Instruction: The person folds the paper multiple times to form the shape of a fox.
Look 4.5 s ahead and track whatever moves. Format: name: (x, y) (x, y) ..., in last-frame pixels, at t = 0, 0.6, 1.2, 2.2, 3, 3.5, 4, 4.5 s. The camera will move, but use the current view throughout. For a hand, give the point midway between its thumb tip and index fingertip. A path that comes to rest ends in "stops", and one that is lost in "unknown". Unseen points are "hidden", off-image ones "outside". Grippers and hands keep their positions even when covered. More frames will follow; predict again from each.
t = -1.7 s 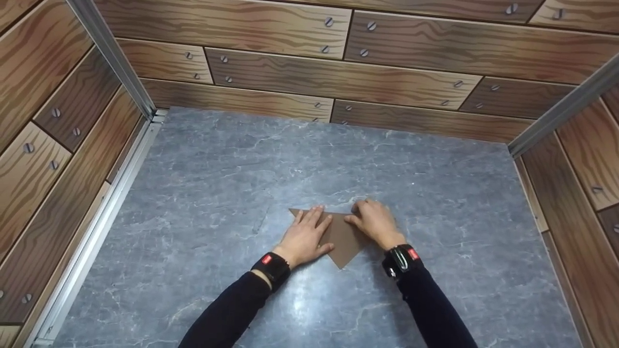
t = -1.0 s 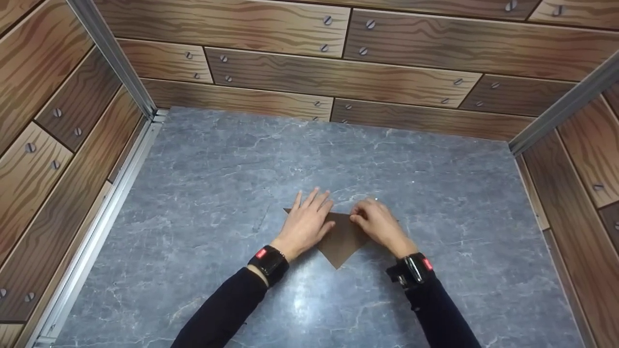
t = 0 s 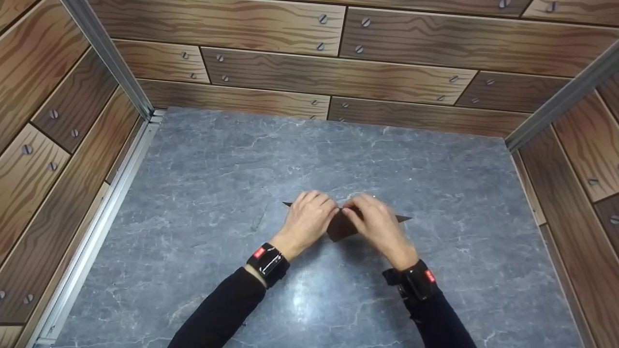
brown folded paper: (341, 222) (341, 218) (335, 214) (342, 216) (345, 217) (344, 218) (348, 219) (354, 218)
left hand: (345, 212) (341, 212) (332, 210) (342, 212) (351, 212) (345, 213) (334, 212) (316, 208)
right hand: (353, 213) (364, 214) (388, 215) (366, 209) (356, 213) (359, 215) (364, 217) (371, 215)

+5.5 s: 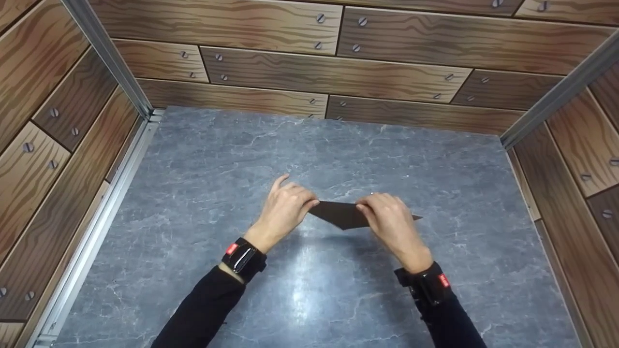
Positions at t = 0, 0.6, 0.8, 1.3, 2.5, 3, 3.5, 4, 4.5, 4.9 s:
brown folded paper: (346, 214) (336, 223) (333, 224) (333, 226) (334, 222) (334, 219) stops
left hand: (326, 205) (316, 206) (313, 207) (312, 209) (330, 231) (332, 227) (330, 229) (328, 231) (330, 228) (331, 226)
right hand: (366, 209) (377, 212) (378, 211) (376, 212) (371, 209) (349, 234) (346, 235) (346, 233) (346, 231) (348, 238)

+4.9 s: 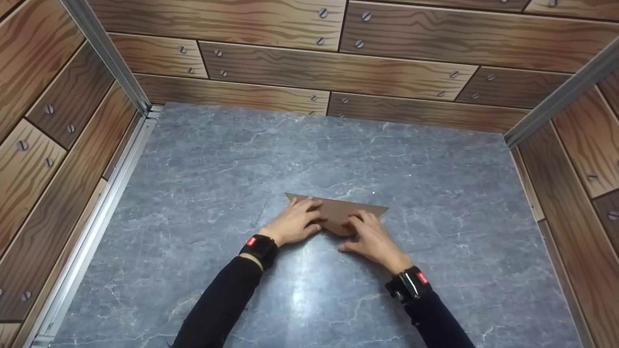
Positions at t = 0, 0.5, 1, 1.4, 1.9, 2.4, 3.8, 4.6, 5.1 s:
left hand: (332, 225) (333, 226) (334, 228) (334, 228) (339, 238) (339, 240) stops
right hand: (349, 238) (353, 234) (354, 228) (354, 224) (353, 223) (353, 223) (353, 224) (349, 235) (347, 238)

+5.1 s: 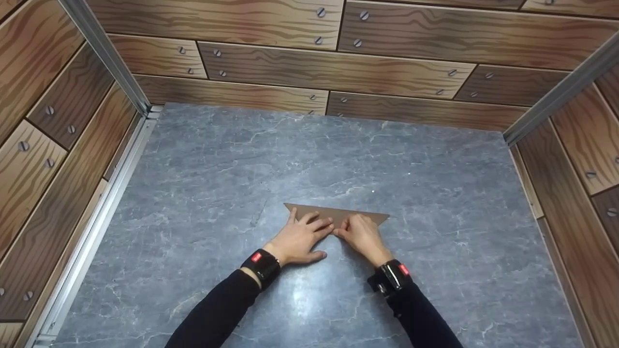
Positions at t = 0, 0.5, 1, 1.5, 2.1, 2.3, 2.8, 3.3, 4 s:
right hand: (347, 236) (356, 237) (372, 239) (361, 228) (351, 229) (352, 229) (353, 229) (352, 230) (344, 229)

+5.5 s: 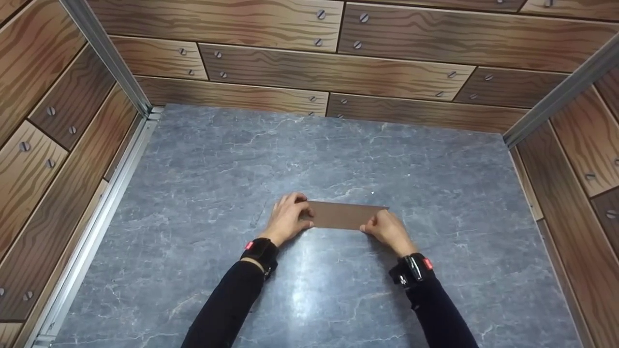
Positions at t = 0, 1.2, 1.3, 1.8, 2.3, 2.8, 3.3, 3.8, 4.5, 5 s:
brown folded paper: (338, 216) (333, 203) (332, 204) (330, 209) (332, 215) (332, 220) (331, 219) (332, 221) (336, 219) (337, 219)
left hand: (322, 223) (324, 230) (326, 232) (334, 241) (339, 233) (339, 235) (339, 237) (334, 219) stops
right hand: (374, 233) (350, 216) (351, 214) (350, 214) (349, 221) (353, 208) (348, 203) (350, 206) (357, 200) (359, 202)

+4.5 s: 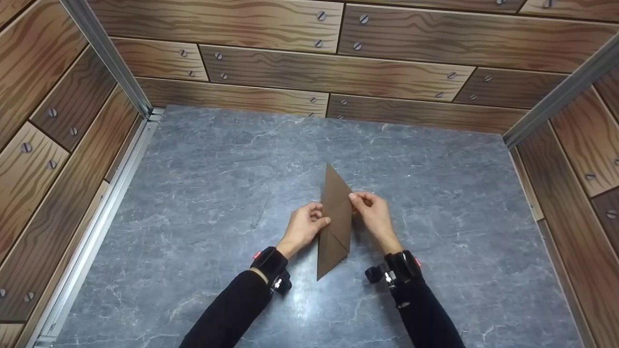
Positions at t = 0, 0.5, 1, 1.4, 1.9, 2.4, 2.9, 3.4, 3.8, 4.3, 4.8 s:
brown folded paper: (337, 219) (338, 220) (340, 220) (340, 218) (338, 215) (338, 213) (337, 209) (335, 205) (335, 203) (334, 202) (333, 214)
left hand: (336, 218) (337, 223) (339, 223) (339, 221) (338, 218) (337, 215) (336, 212) (333, 210) (333, 208) (333, 206) (332, 217)
right hand: (358, 200) (359, 202) (361, 205) (360, 210) (359, 215) (359, 218) (357, 220) (356, 224) (356, 226) (357, 229) (362, 219)

